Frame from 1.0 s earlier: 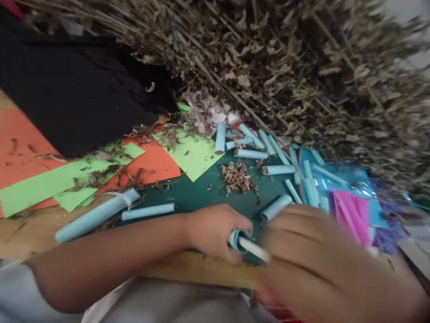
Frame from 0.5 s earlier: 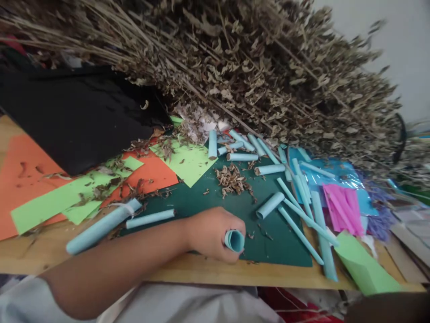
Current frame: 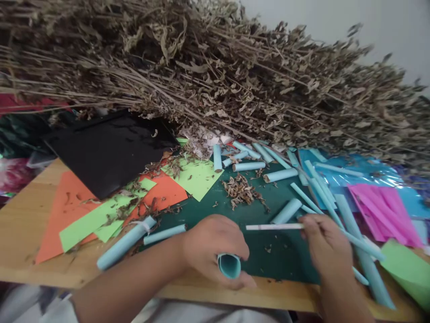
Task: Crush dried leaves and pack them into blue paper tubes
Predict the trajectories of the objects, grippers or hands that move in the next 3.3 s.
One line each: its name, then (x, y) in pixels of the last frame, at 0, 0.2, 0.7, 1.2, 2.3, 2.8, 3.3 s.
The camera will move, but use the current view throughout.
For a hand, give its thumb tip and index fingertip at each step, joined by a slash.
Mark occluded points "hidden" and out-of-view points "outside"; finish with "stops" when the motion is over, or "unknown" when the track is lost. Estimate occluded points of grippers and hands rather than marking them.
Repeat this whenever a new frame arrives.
wide blue paper tube: (228, 265) (224, 257) (227, 227) (243, 241) (239, 246) (240, 246) (243, 245)
thin white stick: (275, 227) (259, 227) (291, 231) (291, 231) hidden hidden (304, 243)
left hand: (258, 291)/(243, 269) (248, 291)/(247, 260) (205, 185)/(220, 207) (258, 270)/(263, 226) (261, 267)/(244, 257) (255, 264)/(246, 256) (258, 287)/(246, 253)
right hand: (301, 216)/(297, 222) (279, 226)/(279, 229) (234, 253)/(226, 223) (227, 252)/(226, 235) (245, 221)/(245, 226) unknown

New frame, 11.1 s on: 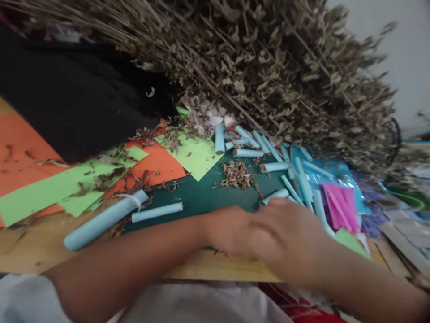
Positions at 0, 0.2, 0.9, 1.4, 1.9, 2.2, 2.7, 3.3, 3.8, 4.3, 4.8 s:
wide blue paper tube: (257, 233) (255, 239) (241, 192) (220, 183) (220, 184) (229, 185) (247, 215) (241, 203) (232, 176) (269, 209) (251, 202)
thin white stick: hidden hidden (260, 205) (284, 204) stops
handful of crushed dried leaves: (236, 175) (236, 175) (236, 175) (236, 175) (236, 175) (236, 175) (236, 175) (261, 157) (266, 162) (271, 163) (317, 167)
left hand: (255, 246)/(255, 240) (251, 250)/(252, 243) (260, 198)/(248, 191) (221, 158)/(228, 168) (222, 161)/(225, 172) (232, 160)/(233, 171) (270, 240)/(256, 221) (259, 215)/(254, 204) (244, 179)/(234, 175) (277, 219)/(284, 211) (266, 208)/(266, 204)

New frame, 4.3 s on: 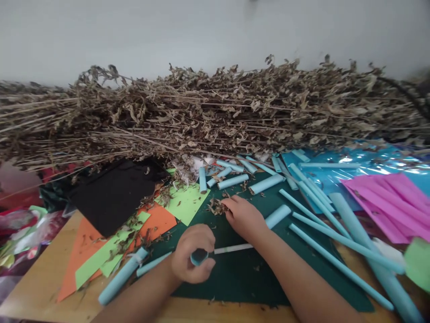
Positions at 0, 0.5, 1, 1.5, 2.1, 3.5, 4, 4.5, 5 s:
wide blue paper tube: (199, 257) (193, 251) (194, 244) (198, 244) (201, 249) (202, 250) (209, 252) stops
handful of crushed dried leaves: (218, 207) (229, 215) (236, 199) (207, 217) (192, 246) (194, 239) (200, 245) (203, 246) (191, 243)
left hand: (212, 264)/(213, 256) (207, 254)/(207, 250) (208, 251)/(206, 246) (210, 254)/(204, 251) (213, 258)/(209, 250) (213, 263)/(214, 253) (218, 264)/(215, 258) (219, 269)/(218, 257) (215, 263)/(215, 258)
right hand: (230, 210)/(221, 205) (228, 208)/(225, 200) (244, 189)/(238, 190) (202, 209)/(203, 202) (193, 247)/(187, 246) (208, 251)/(204, 256) (203, 252)/(206, 262) (208, 253)/(202, 257) (193, 244)/(192, 249)

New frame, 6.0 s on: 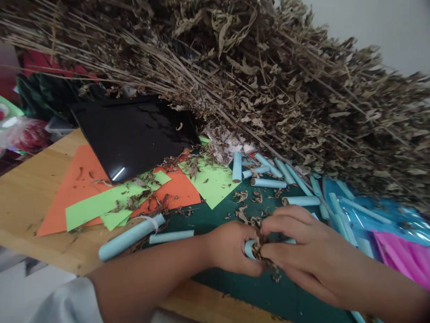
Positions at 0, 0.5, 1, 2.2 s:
right hand: (277, 255)/(264, 261) (289, 261)/(270, 239) (272, 252)/(281, 261) (282, 268)/(265, 262)

